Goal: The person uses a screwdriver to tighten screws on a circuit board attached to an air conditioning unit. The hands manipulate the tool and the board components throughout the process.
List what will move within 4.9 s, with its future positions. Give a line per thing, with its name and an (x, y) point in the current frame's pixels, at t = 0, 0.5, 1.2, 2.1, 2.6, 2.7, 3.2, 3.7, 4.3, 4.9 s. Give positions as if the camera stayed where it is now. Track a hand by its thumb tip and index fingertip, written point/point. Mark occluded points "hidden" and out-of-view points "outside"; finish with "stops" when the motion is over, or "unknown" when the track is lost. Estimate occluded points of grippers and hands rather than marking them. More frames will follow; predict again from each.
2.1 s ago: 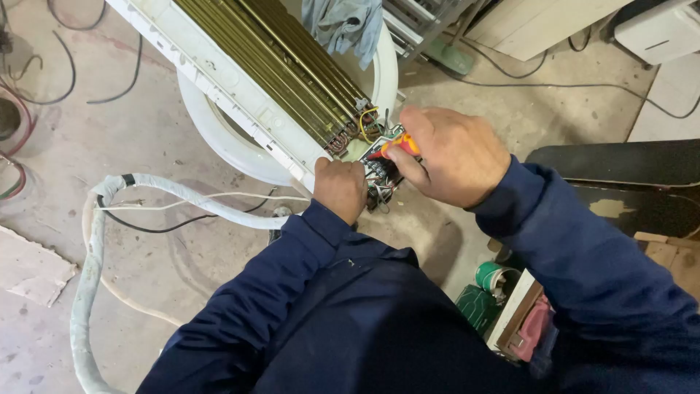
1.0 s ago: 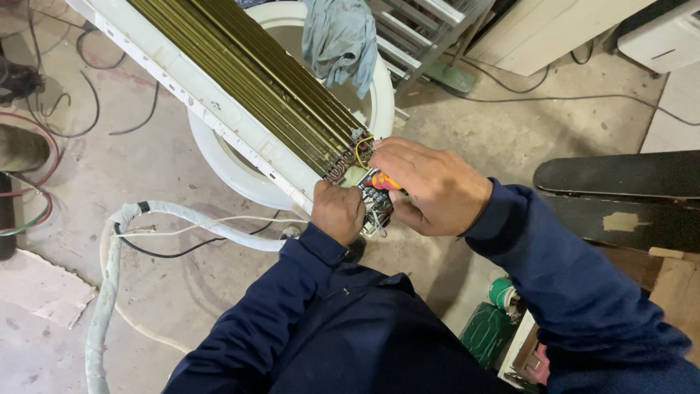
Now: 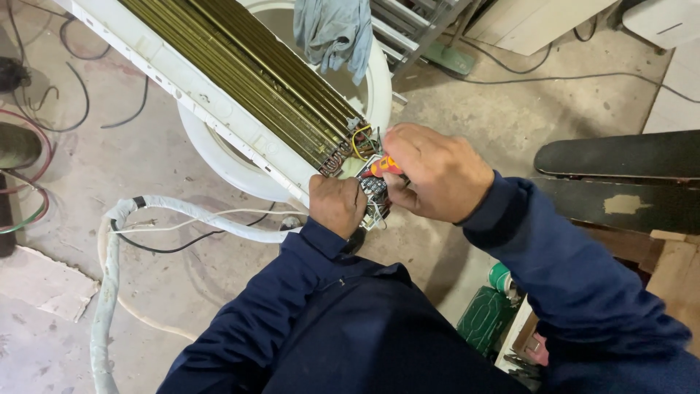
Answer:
red and yellow screwdriver: (381, 167) (442, 179) hidden (382, 219) (387, 226) (387, 227) (392, 234) hidden hidden (403, 186)
left hand: (362, 188)/(355, 194) (355, 202)/(353, 200) (356, 206)/(352, 203) (350, 207)/(343, 212) (346, 206)/(344, 208) (345, 205)/(344, 204) (353, 200)/(347, 205) (345, 202)/(348, 201) (348, 202)/(349, 203) (352, 202)/(352, 203)
right hand: (385, 177)/(387, 142) (462, 154)/(469, 124) (366, 195)/(363, 181) (361, 201)/(372, 196) (356, 197)/(357, 190) (354, 202)/(347, 190) (370, 188)/(375, 182) (367, 197)/(359, 184) (366, 191)/(370, 185) (375, 204)/(363, 198)

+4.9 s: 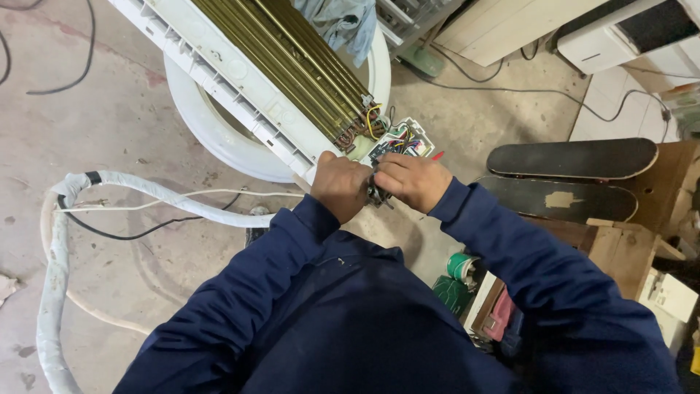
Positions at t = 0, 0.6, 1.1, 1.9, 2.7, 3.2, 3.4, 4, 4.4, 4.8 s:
red and yellow screwdriver: (421, 166) (422, 191) (435, 187) (448, 212) (452, 173) (423, 150) (420, 151) (410, 142) (409, 140) (413, 136)
right hand: (389, 184)/(381, 176) (379, 163)/(383, 157) (417, 141)/(422, 138) (460, 185)/(459, 165) (477, 166)/(485, 131) (431, 158)/(442, 141) (426, 159)/(443, 130) (415, 152)/(423, 129) (407, 152)/(422, 114) (406, 147)/(432, 117)

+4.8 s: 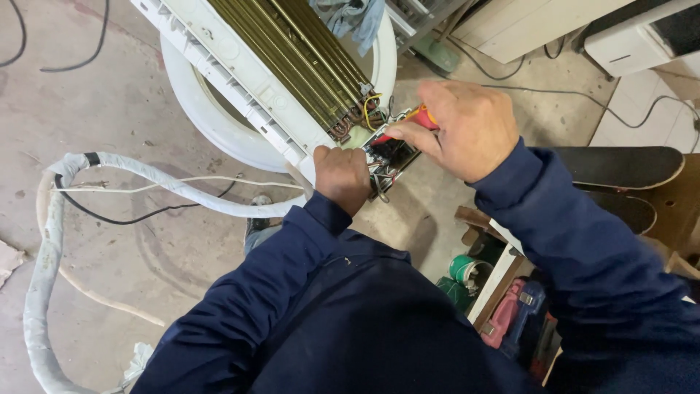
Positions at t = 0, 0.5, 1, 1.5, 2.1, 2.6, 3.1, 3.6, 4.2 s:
red and yellow screwdriver: (407, 124) (400, 132) (407, 127) (405, 139) (405, 134) (403, 135) (415, 138) (431, 137) (427, 140)
left hand: (363, 167)/(360, 170) (361, 167)/(358, 172) (361, 165)/(358, 172) (360, 166)/(359, 175) (359, 167)/(359, 174) (361, 165)/(359, 173) (355, 159)/(352, 159) (372, 167)/(365, 170) (383, 170)/(372, 174)
right hand: (400, 135)/(428, 105) (400, 143)/(399, 96) (393, 140)/(423, 115) (398, 152)/(403, 114) (394, 142)/(420, 127) (390, 142)/(415, 129) (407, 141)/(428, 134) (420, 150)/(437, 122) (423, 151)/(434, 130)

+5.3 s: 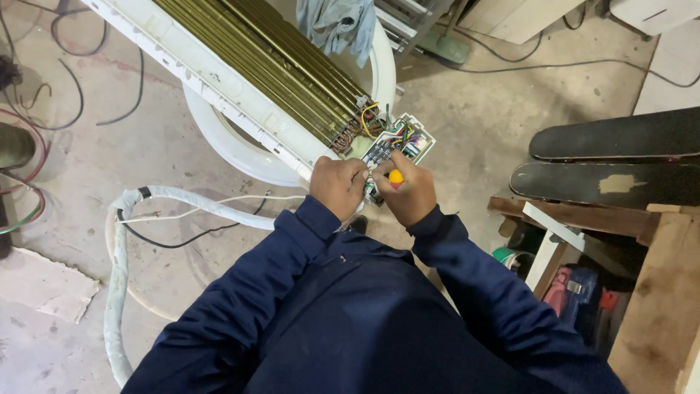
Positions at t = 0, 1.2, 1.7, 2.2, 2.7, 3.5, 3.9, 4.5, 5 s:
red and yellow screwdriver: (395, 180) hidden (396, 176) (404, 163) (393, 157) (430, 202) (432, 191) (427, 133) (398, 149)
right hand: (374, 174)/(384, 171) (406, 159)/(410, 153) (379, 177)/(384, 169) (386, 162)/(388, 149) (375, 165)/(381, 157) (437, 148)/(435, 136) (445, 161)/(442, 142) (450, 115)/(465, 101) (405, 138)/(416, 132)

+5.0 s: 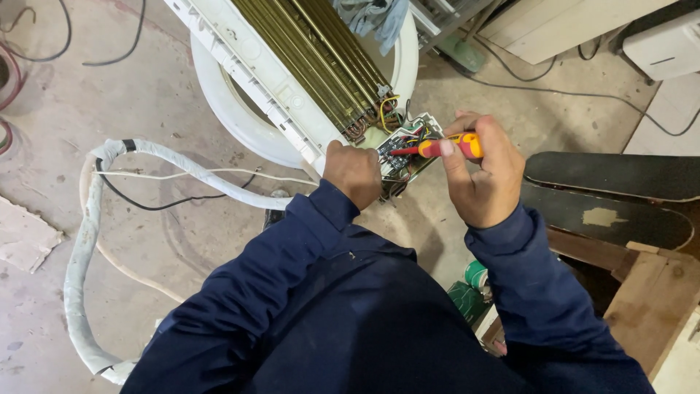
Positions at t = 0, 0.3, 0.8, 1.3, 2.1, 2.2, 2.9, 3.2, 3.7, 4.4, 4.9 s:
red and yellow screwdriver: (435, 148) (423, 153) (422, 153) (426, 140) (420, 146) (419, 145) (421, 140) (421, 139) (419, 144) (412, 150) (412, 144)
right hand: (445, 138)/(458, 134) (424, 162)/(444, 139) (422, 160)/(445, 139) (433, 162)/(456, 113) (446, 163)/(433, 122) (440, 160)/(425, 131) (413, 153)/(436, 124) (416, 151)/(444, 130) (422, 165)/(429, 112) (409, 171)/(426, 118) (404, 157)/(428, 141)

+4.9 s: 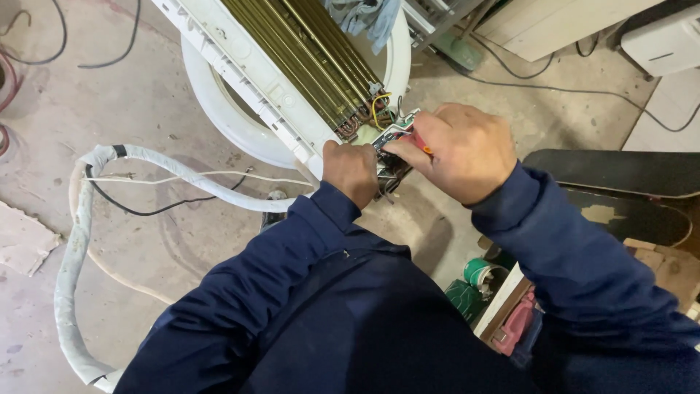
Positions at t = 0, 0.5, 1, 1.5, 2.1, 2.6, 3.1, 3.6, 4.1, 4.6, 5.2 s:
red and yellow screwdriver: (408, 143) (403, 143) (407, 144) (430, 139) (432, 134) (518, 167) (449, 184) (422, 185) (431, 184) (415, 162) hidden
left hand: (370, 163)/(368, 167) (370, 166)/(366, 171) (373, 160)/(368, 168) (373, 175)/(366, 179) (379, 183)/(387, 178) (402, 166)/(392, 166) (408, 175)/(401, 174) (403, 173)/(395, 175) (401, 171)/(397, 173) stops
right hand: (401, 157)/(424, 141) (393, 150)/(422, 130) (401, 168)/(417, 111) (424, 152)/(437, 108) (426, 131)/(449, 121) (503, 137)/(522, 142) (428, 180)/(441, 160) (406, 184)/(417, 166) (409, 176)/(422, 172) (400, 171)/(414, 149) (417, 177)/(422, 162)

